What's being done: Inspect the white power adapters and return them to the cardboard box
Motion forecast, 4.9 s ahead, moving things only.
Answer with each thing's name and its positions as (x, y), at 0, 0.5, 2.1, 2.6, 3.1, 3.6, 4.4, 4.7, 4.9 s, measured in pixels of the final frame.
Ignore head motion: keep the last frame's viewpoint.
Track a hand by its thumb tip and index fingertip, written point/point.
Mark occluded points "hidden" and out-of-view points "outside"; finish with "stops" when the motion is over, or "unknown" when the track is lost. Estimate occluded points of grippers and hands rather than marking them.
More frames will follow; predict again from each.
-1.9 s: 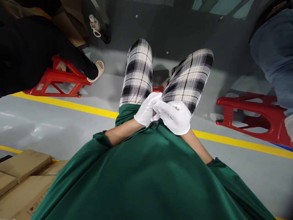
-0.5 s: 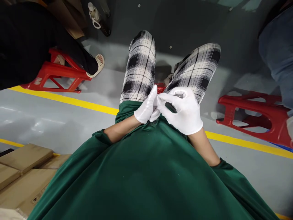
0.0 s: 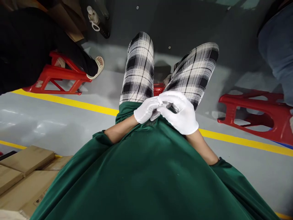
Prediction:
white power adapter: (160, 102) hidden hidden hidden (172, 105) (175, 100) (181, 99) (189, 100) (187, 96)
left hand: (164, 101)/(160, 108) (162, 96)/(160, 107) (175, 109)/(170, 107) (176, 108)/(172, 108) unknown
right hand: (159, 107)/(156, 101) (157, 103)/(158, 93) unknown

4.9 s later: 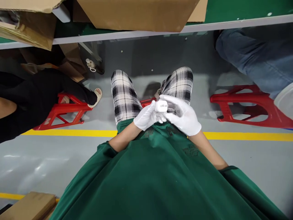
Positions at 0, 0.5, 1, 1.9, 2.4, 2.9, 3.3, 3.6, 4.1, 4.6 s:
white power adapter: (162, 106) (157, 102) (159, 103) (156, 108) stops
left hand: (155, 97)/(166, 107) (150, 95)/(162, 107) (153, 101)/(166, 109) (152, 98)/(156, 122) (151, 100)/(151, 122) (149, 97)/(151, 121) (148, 95)/(159, 112) (150, 100)/(160, 110) (152, 101)/(157, 109) (152, 100)/(156, 107)
right hand: (163, 114)/(161, 97) (165, 104)/(162, 95) (168, 101)/(163, 95) (159, 104)/(159, 106) (158, 109)/(158, 112) (156, 110)/(154, 106) (168, 106)/(162, 103) (162, 110)/(159, 111) (161, 109)/(161, 106) (160, 108)/(157, 108)

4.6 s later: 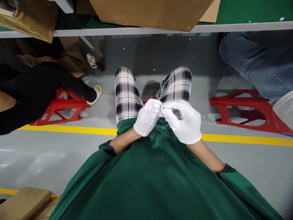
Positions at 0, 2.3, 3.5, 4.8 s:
left hand: (158, 102)/(161, 108) (160, 113)/(165, 96) (158, 118)/(158, 100) (162, 127)/(163, 105)
right hand: (165, 110)/(162, 110) (156, 114)/(154, 102) (161, 116)/(157, 100) (164, 120)/(164, 108)

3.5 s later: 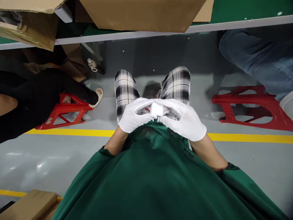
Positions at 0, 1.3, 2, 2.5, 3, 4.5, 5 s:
white power adapter: (157, 110) (162, 115) (162, 109) (162, 107) (162, 107) (160, 106) (158, 107)
left hand: (156, 119)/(156, 102) (160, 128)/(160, 106) (162, 114)/(161, 104) (158, 108)/(160, 101) (160, 105)/(160, 101) (159, 108)/(159, 101) (159, 110)/(157, 103)
right hand: (159, 117)/(154, 101) (162, 121)/(161, 109) (162, 111)/(164, 103) (165, 110)/(162, 99) (166, 104)/(162, 98) (158, 111)/(160, 100) (159, 111)/(157, 103)

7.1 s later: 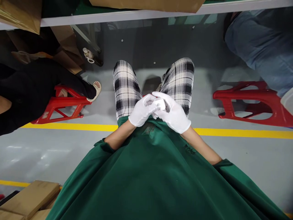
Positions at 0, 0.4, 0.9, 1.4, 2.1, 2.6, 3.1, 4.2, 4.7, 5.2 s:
white power adapter: (160, 105) (162, 109) (164, 106) (162, 103) outside outside outside stops
left hand: (165, 104)/(157, 103) (168, 110)/(156, 110) (157, 97)/(162, 105) (153, 95)/(161, 99) (133, 81)/(137, 86) (127, 77)/(131, 82) (145, 55)/(149, 63) (198, 35)/(188, 36) (131, 52)/(139, 53) outside

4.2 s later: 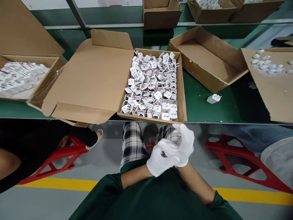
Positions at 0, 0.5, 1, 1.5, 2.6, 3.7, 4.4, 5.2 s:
white power adapter with open cap and wires: (156, 115) (153, 113) (156, 119) (160, 149) (167, 173) (165, 171) (165, 170) (174, 175)
left hand: (182, 160)/(177, 150) (145, 144)/(149, 142) (138, 129)/(152, 124) (154, 143)/(162, 144) (161, 163)/(164, 163) (160, 164)/(164, 166) (159, 161)/(167, 165) unknown
right hand: (167, 138)/(182, 126) (152, 110)/(156, 113) (164, 113)/(165, 112) (179, 153)/(174, 145) (172, 169)/(170, 166) (169, 173)/(169, 165) (171, 174)/(170, 168) (180, 176)/(181, 168)

